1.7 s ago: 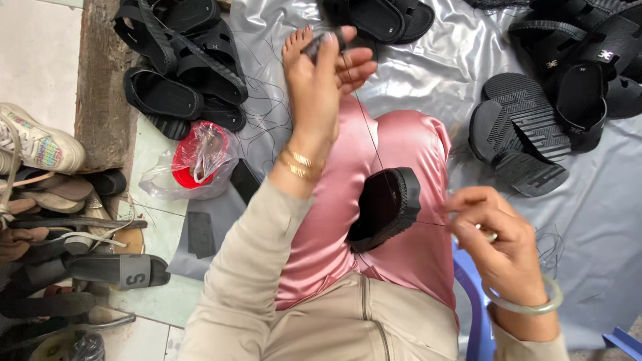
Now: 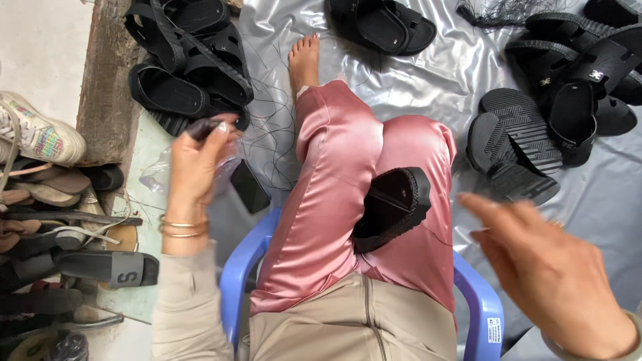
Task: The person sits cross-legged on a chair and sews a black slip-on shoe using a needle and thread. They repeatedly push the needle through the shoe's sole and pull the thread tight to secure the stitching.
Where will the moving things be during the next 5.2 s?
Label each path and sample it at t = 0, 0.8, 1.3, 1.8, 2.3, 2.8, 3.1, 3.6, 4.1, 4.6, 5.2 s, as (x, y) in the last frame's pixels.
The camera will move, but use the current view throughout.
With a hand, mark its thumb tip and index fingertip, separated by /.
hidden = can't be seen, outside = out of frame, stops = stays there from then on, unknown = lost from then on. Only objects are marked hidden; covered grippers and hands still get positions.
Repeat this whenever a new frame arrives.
black slip-on sandal: (391, 209) (405, 202) (401, 210) (412, 195) (409, 199) (424, 204) (416, 207) (398, 204) stops
wooden-handled sewing awl: hidden (480, 232) (432, 220) (432, 215) (441, 218) (462, 233) (479, 245) (508, 265) (488, 240) (476, 249) (463, 258)
black sewing thread: (381, 201) (316, 171) (316, 171) (402, 214) (309, 201) (411, 218) (472, 233) (358, 179) (371, 184) (398, 209) (380, 163)
left hand: (233, 135)/(231, 129) (418, 229)/(413, 167) (411, 229)/(408, 170) (384, 233)/(390, 232) (402, 216)/(399, 210) (400, 222)/(402, 211) (415, 214)/(428, 195) (325, 138)/(317, 143) (427, 260)/(453, 245) (361, 224)/(334, 225) (323, 27)/(344, 34)
right hand: (479, 244)/(466, 201) (488, 255)/(442, 209) (438, 237)/(443, 216) (446, 228)/(432, 200) (441, 224)/(429, 198) (469, 240)/(441, 200) (537, 271)/(506, 217) (485, 275)/(481, 265) (464, 234)/(448, 238) (510, 230)/(509, 186) (499, 226)/(488, 252)

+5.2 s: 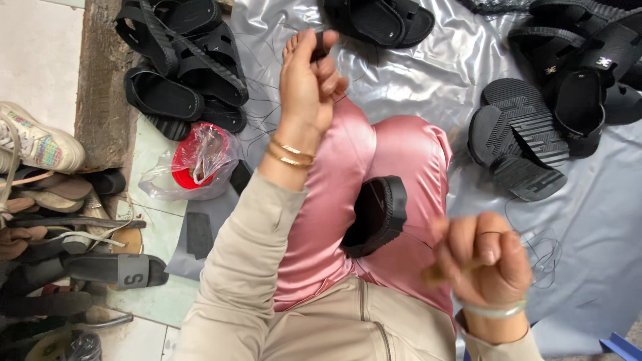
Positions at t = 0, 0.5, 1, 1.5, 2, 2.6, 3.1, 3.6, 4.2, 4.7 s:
black slip-on sandal: (375, 216) (382, 225) (387, 230) (384, 225) (391, 225) (401, 223) (386, 237) (396, 224) (400, 223) (382, 224)
wooden-handled sewing awl: (453, 270) (471, 300) (485, 332) (459, 293) (439, 262) (467, 275) (431, 262) (418, 246) (461, 277) (504, 307)
black sewing thread: (369, 170) (427, 252) (449, 284) (316, 200) (295, 206) (295, 206) (290, 212) (304, 202) (472, 267) (346, 202)
left hand: (306, 31)/(328, 37) (394, 255)/(387, 174) (409, 276)/(376, 258) (167, 177)/(161, 179) (397, 262)/(390, 196) (407, 253)/(403, 197) (383, 262)/(374, 226) (385, 241)/(391, 218) (414, 256)/(432, 233) (317, 174)/(308, 165)
right hand: (490, 237)/(480, 263) (486, 268)/(473, 294) (505, 307)/(482, 318) (467, 294)/(453, 244) (453, 294)/(430, 243) (471, 286)/(436, 240) (425, 270)/(424, 231) (438, 254)/(425, 231) (544, 326)/(522, 272) (460, 319)/(478, 300)

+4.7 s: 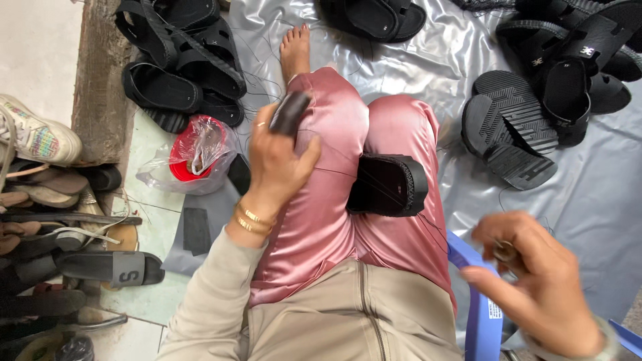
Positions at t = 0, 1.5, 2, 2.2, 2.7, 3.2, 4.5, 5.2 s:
black slip-on sandal: (388, 186) (388, 186) (388, 186) (388, 186) (394, 203) (383, 195) (396, 199) (398, 201)
wooden-handled sewing awl: (504, 252) hidden (480, 232) (462, 261) (446, 303) hidden (478, 241) (477, 243)
black sewing thread: (347, 170) (388, 205) (367, 168) (359, 169) (427, 201) (331, 169) (294, 199) (294, 199)
left hand: (320, 137)/(311, 129) (336, 234)/(311, 237) (271, 70)/(288, 67) (264, 64)/(283, 74) (407, 260)/(403, 185) (216, 148)/(204, 136) (407, 236)/(398, 172) (408, 235)/(400, 173)

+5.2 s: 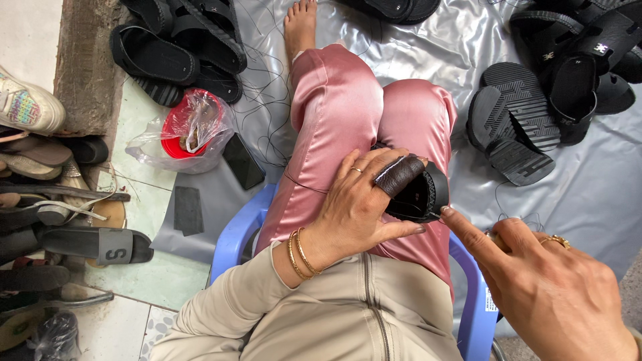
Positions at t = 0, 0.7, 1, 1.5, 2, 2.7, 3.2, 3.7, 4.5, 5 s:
black slip-on sandal: (415, 193) (412, 183) (408, 179) (415, 180) (417, 181) (405, 182) (405, 182) (405, 182) (405, 182) (410, 179)
wooden-handled sewing awl: (494, 240) (452, 220) (435, 212) (453, 222) (480, 239) (520, 266) hidden hidden (492, 222) (480, 240)
black sewing thread: (303, 185) (298, 180) (311, 185) (300, 175) (449, 220) (363, 154) (360, 161) (461, 209) (343, 170) (330, 160)
left hand: (421, 228)/(421, 163) (418, 214)/(406, 177) (411, 254)/(399, 222) (402, 208)/(408, 194) (418, 235)/(439, 188) (357, 139)/(342, 106) (456, 280)/(473, 245) (338, 237)/(350, 236) (309, 101)/(310, 120) (401, 210)/(427, 163)
right hand: (505, 253)/(455, 214) (441, 228)/(448, 213) (445, 223)/(443, 197) (446, 222)/(444, 195) (489, 253)/(459, 202) (481, 275)/(486, 262) (463, 278)/(426, 235) unknown

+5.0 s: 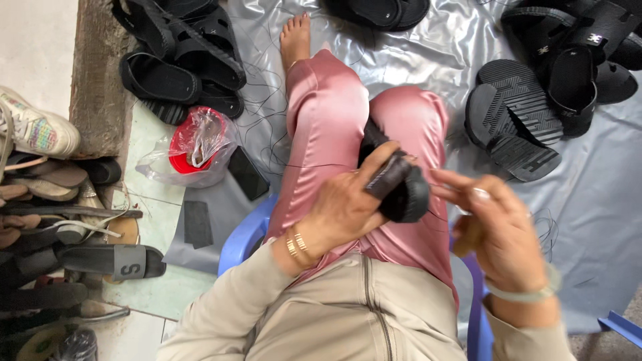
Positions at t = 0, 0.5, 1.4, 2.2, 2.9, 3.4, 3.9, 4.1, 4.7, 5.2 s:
wooden-handled sewing awl: (467, 235) (471, 239) (477, 245) (440, 230) (472, 256) (498, 277) (435, 297) (446, 279) (474, 233) (495, 255)
black sewing thread: (321, 165) (321, 188) (300, 178) (305, 191) (465, 241) (343, 168) (335, 169) (457, 212) (334, 170) (431, 212)
left hand: (391, 210)/(409, 162) (213, 150)/(212, 139) (411, 227)/(413, 173) (371, 266)/(377, 257) (405, 220)/(408, 196) (328, 147)/(304, 122) (415, 293)/(439, 258) (367, 208)/(386, 183) (274, 95)/(294, 86) (357, 170)/(382, 154)
right hand: (475, 195)/(475, 206) (495, 236)/(487, 200) (495, 265)/(443, 215) (427, 231)/(436, 214) (529, 285)/(505, 235) (476, 273)/(473, 281) (442, 280)/(400, 241) (528, 261)/(544, 207) (446, 217)/(444, 235) (514, 235)/(497, 259)

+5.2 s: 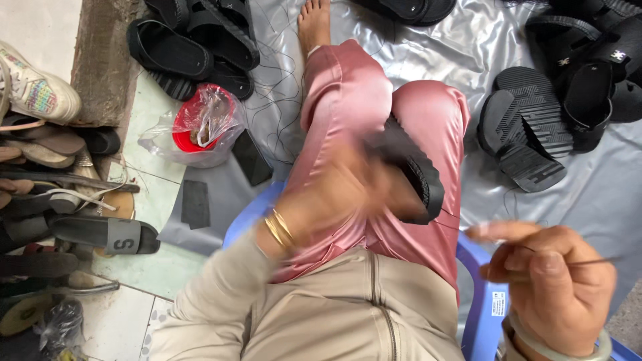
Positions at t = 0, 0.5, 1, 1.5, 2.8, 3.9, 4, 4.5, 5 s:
wooden-handled sewing awl: (522, 269) (486, 243) (501, 244) (451, 218) (436, 227) (474, 251) (470, 261) (473, 260) hidden
black sewing thread: (453, 219) (331, 182) (312, 172) (312, 172) (316, 190) (445, 215) (446, 215) (414, 234) (555, 214)
left hand: (381, 168)/(410, 155) (227, 143)/(214, 132) (419, 230)/(426, 174) (425, 226)/(431, 175) (407, 232)/(421, 200) (392, 219)/(402, 190) (386, 218)/(405, 188) (407, 241)/(419, 207) (350, 206)/(329, 204)
right hand: (547, 252)/(522, 273) (476, 264)/(450, 217) (483, 268)/(454, 215) (468, 243)/(453, 212) (449, 247)/(445, 221) (423, 266)/(455, 228) (433, 248)/(444, 240) (450, 245)/(433, 251) (616, 236)/outside

